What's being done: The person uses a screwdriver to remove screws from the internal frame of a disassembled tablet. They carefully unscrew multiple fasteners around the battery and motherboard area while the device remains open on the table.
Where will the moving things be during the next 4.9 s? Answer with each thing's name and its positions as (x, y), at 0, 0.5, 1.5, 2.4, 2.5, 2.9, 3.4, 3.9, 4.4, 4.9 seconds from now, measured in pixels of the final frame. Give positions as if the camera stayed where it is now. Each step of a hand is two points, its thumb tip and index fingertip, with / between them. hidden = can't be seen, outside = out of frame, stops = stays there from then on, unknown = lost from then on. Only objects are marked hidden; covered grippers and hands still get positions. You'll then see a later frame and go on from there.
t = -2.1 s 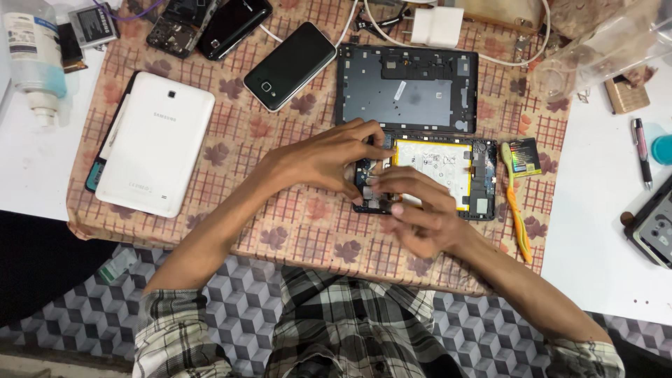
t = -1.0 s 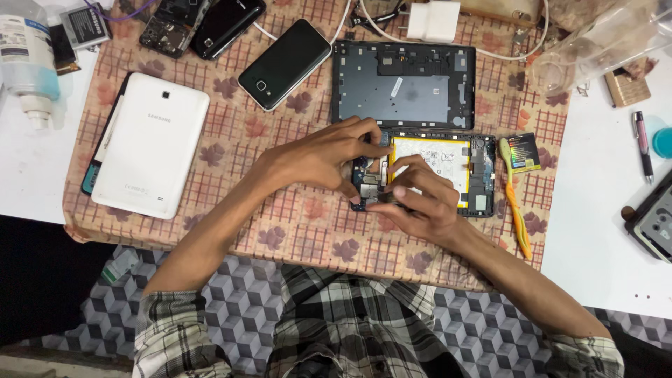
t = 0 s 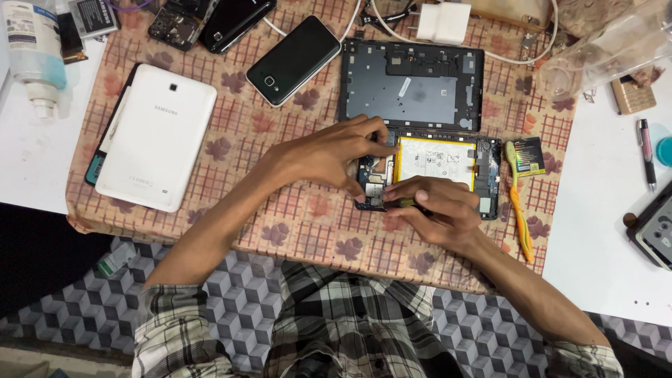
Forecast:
black and green screwdriver: (404, 202) (405, 201) (405, 204) (390, 216) (388, 217) (384, 223) (383, 222) (449, 167) (460, 143) (461, 145)
left hand: (354, 208)/(396, 158) (355, 208)/(400, 158) (355, 208)/(397, 158) (354, 208)/(400, 157) (353, 208)/(399, 157) (354, 208)/(398, 159) (354, 207)/(399, 158) (383, 191)/(403, 154) (398, 191)/(405, 175) (401, 178)/(405, 169)
right hand: (389, 215)/(415, 189) (392, 212)/(415, 187) (392, 217)/(416, 193) (384, 231)/(396, 205) (383, 230)/(395, 205) (380, 237)/(389, 212) (378, 238)/(389, 214) (442, 173)/(488, 141) (451, 146)/(501, 119) (454, 148)/(505, 120)

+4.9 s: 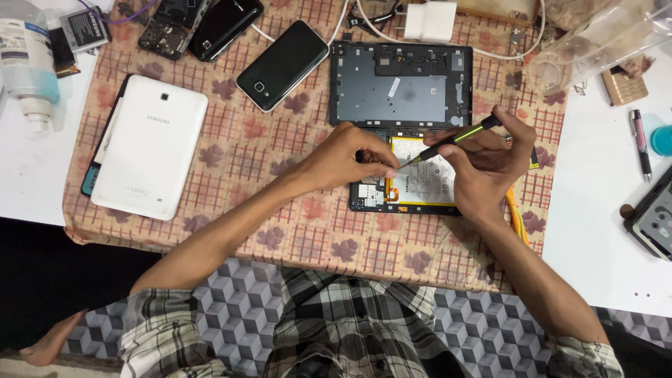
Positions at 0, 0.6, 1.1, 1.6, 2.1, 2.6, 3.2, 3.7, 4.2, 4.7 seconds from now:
black and green screwdriver: (449, 141) (434, 152) (431, 152) (432, 152) (437, 149) (452, 141) (454, 143) stops
right hand: (443, 143)/(492, 114) (427, 158)/(472, 130) (424, 159)/(463, 133) (426, 158)/(466, 134) (429, 154)/(473, 128) (444, 145)/(501, 123) (443, 147)/(505, 123) (445, 147)/(510, 128) (449, 146)/(514, 129) (450, 142)/(514, 124)

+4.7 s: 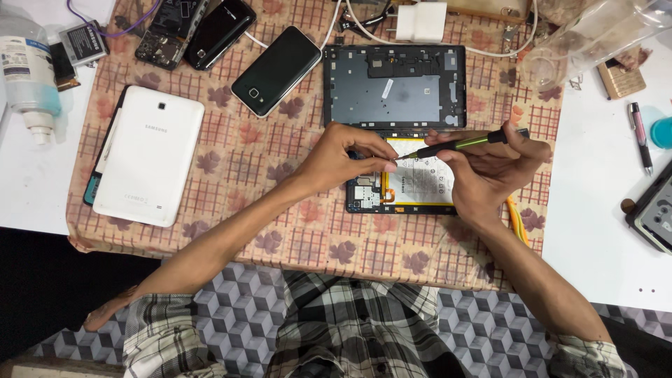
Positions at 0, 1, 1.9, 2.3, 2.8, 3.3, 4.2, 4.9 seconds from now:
black and green screwdriver: (452, 145) (448, 149) (409, 180) (402, 183) (401, 184) (383, 206) (382, 214) (384, 213)
left hand: (391, 169)/(394, 160) (390, 174)/(397, 156) (356, 213)/(386, 161) (354, 213)/(379, 165) (354, 213)/(380, 165) (352, 216)/(380, 169) stops
right hand: (444, 146)/(506, 127) (436, 152)/(496, 129) (408, 191)/(431, 160) (399, 198)/(415, 162) (398, 198)/(411, 164) (393, 216)/(394, 206) (379, 228)/(383, 216) (387, 228)/(383, 221)

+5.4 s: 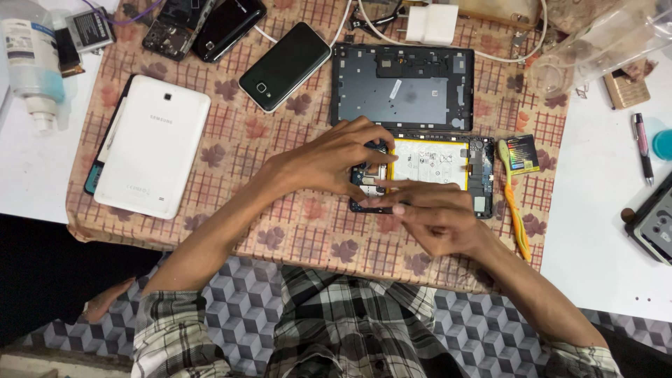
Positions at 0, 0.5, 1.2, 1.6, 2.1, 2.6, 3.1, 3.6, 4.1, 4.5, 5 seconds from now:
black and green screwdriver: (390, 210) (385, 211) (395, 204) (396, 204) (388, 205) (392, 204) (390, 205) (391, 205) (404, 200) stops
right hand: (397, 212)/(391, 212) (387, 222)/(389, 214) (380, 219)/(391, 188) (377, 213)/(385, 202) (388, 227)/(388, 202) (389, 220)/(398, 200) (383, 221)/(392, 205) (374, 218)/(383, 207) (390, 212)/(414, 185) stops

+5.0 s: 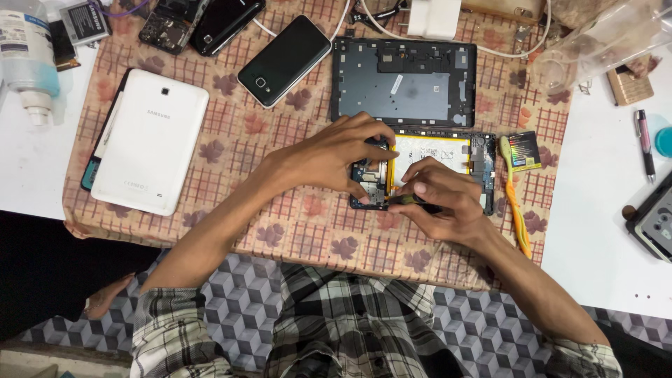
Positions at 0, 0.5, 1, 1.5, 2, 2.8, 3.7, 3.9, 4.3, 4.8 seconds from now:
black and green screwdriver: (405, 197) (405, 199) (395, 209) (394, 203) (394, 203) (426, 168) (420, 155) stops
left hand: (359, 211)/(392, 161) (359, 211)/(393, 160) (359, 210)/(393, 164) (365, 211)/(391, 167) (366, 213)/(392, 169) (358, 200)/(389, 138) (353, 207)/(389, 143) stops
right hand: (390, 212)/(417, 185) (391, 213)/(420, 187) (388, 209)/(395, 204) (391, 206)/(394, 194) (398, 206)/(401, 197) (421, 181)/(449, 153) (418, 162)/(441, 136) (419, 163)/(447, 142) (418, 161)/(445, 139) (416, 163)/(441, 134)

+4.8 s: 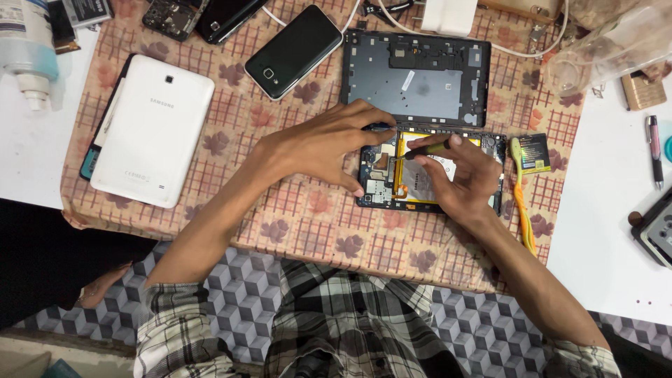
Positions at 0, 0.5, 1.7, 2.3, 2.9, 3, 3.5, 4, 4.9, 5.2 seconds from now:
black and green screwdriver: (426, 149) (428, 147) (423, 144) (413, 148) (413, 147) (413, 150) (412, 149) (415, 146) stops
right hand: (422, 159)/(452, 131) (422, 157)/(453, 128) (410, 156)/(445, 124) (398, 171)/(426, 141) (396, 160)/(423, 135) (402, 165)/(429, 145) (391, 162)/(423, 135) (403, 158)/(429, 131) stops

